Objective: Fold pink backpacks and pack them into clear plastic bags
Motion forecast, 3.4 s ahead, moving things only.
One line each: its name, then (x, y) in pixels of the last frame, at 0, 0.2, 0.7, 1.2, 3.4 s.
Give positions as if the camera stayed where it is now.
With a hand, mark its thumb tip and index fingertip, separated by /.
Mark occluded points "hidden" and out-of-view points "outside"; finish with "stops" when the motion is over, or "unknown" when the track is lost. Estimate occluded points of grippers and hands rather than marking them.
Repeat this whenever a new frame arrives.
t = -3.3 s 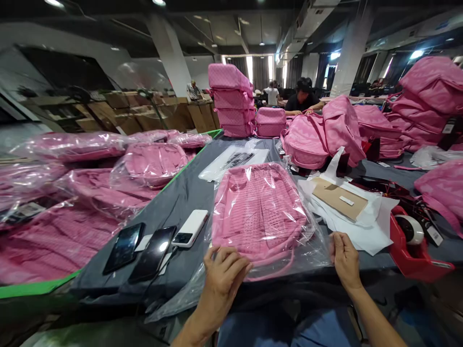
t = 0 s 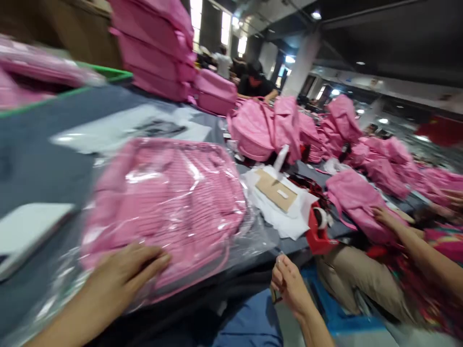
pink backpack: hidden (177, 205) (168, 206) (184, 204) (172, 207)
clear plastic bag: hidden (174, 217) (167, 219) (183, 214) (171, 218)
right hand: (285, 252)/(285, 265) (235, 260)/(249, 260) (219, 221)/(231, 213) (213, 261)/(215, 243) (297, 253)/(297, 265)

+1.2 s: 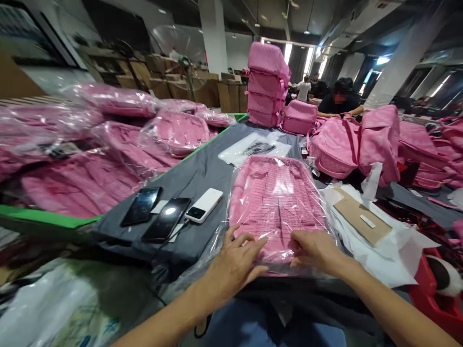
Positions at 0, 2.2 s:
left hand: (261, 257)/(265, 245) (246, 230)/(239, 237)
right hand: (291, 263)/(293, 248) (393, 306)/(390, 323)

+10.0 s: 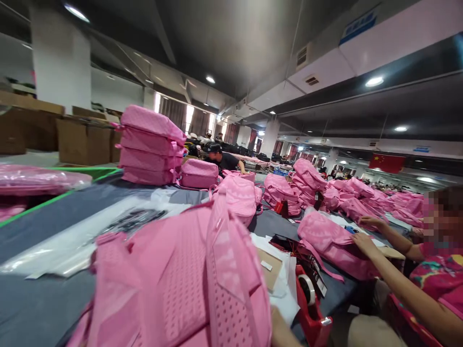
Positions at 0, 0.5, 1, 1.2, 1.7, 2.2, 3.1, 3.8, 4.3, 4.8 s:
pink backpack: hidden outside (158, 338) (155, 334) (145, 326) (147, 317) (137, 307) (152, 340) (165, 317) (141, 316)

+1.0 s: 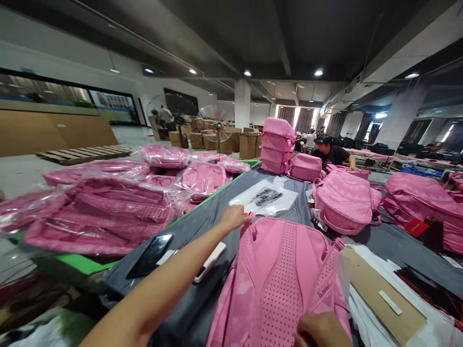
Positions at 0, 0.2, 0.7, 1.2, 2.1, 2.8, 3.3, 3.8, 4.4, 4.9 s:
pink backpack: (282, 287) (282, 284) (278, 273) (278, 268) (270, 255) (282, 287) (286, 276) (275, 264) (275, 266) (283, 263)
left hand: (251, 218)/(243, 216) (247, 218)/(239, 220) (245, 224)/(243, 227) (238, 217)/(233, 228) (234, 221)/(236, 225) (257, 203)/(256, 209) (291, 233)/(294, 226) (327, 261)/(327, 258) (351, 255)/(359, 246) (312, 284)/(314, 286)
right hand: (299, 331)/(301, 340) (273, 252)/(264, 243) (265, 211)/(263, 219) (291, 196)/(277, 202) (245, 240)/(251, 247) (260, 295)/(256, 291) (342, 247)/(343, 248) (316, 257)/(319, 259) (353, 244)/(358, 249) (311, 215)/(317, 214)

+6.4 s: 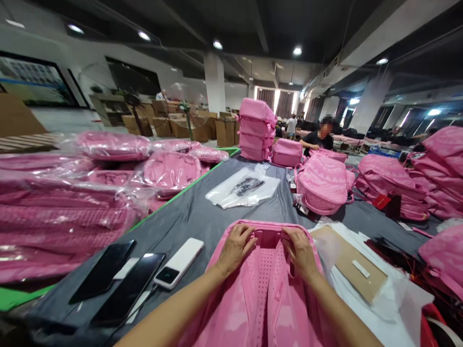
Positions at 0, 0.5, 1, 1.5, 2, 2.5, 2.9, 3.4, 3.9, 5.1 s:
pink backpack: (266, 289) (262, 294) (263, 276) (261, 262) (256, 253) (259, 259) (257, 275) (262, 281) (262, 283) (260, 309)
left hand: (253, 238)/(257, 231) (262, 232)/(260, 228) (276, 248)/(272, 231) (279, 254)/(279, 235) (279, 254)/(277, 236) (266, 238)/(273, 228) (265, 233)/(270, 232) (274, 323)/(263, 336) (264, 300)/(272, 285) outside/(274, 318)

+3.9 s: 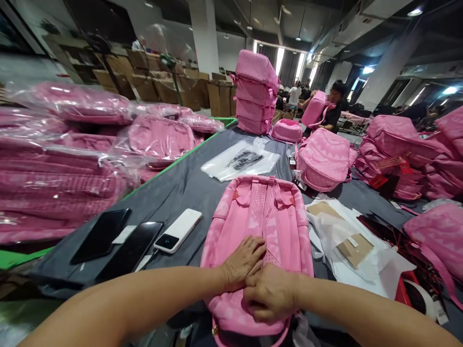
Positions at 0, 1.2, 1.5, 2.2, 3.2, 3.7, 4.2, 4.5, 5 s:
pink backpack: (260, 251) (258, 272) (256, 264) (260, 246) (247, 210) (247, 214) (246, 229) (245, 270) (245, 270)
clear plastic bag: (241, 160) (241, 160) (241, 160) (241, 160) (240, 160) (241, 162) (266, 183) (267, 212) (264, 225)
left hand: (262, 263)/(269, 252) outside/(270, 278) (273, 239)/(270, 225) unknown
right hand: (250, 319)/(249, 312) (269, 223)/(268, 211) (267, 228)/(265, 216) (280, 220)/(278, 220) (248, 177)/(250, 175) (267, 147)/(265, 154) (240, 208)/(242, 215) (217, 237)/(211, 235) (247, 237)/(253, 243)

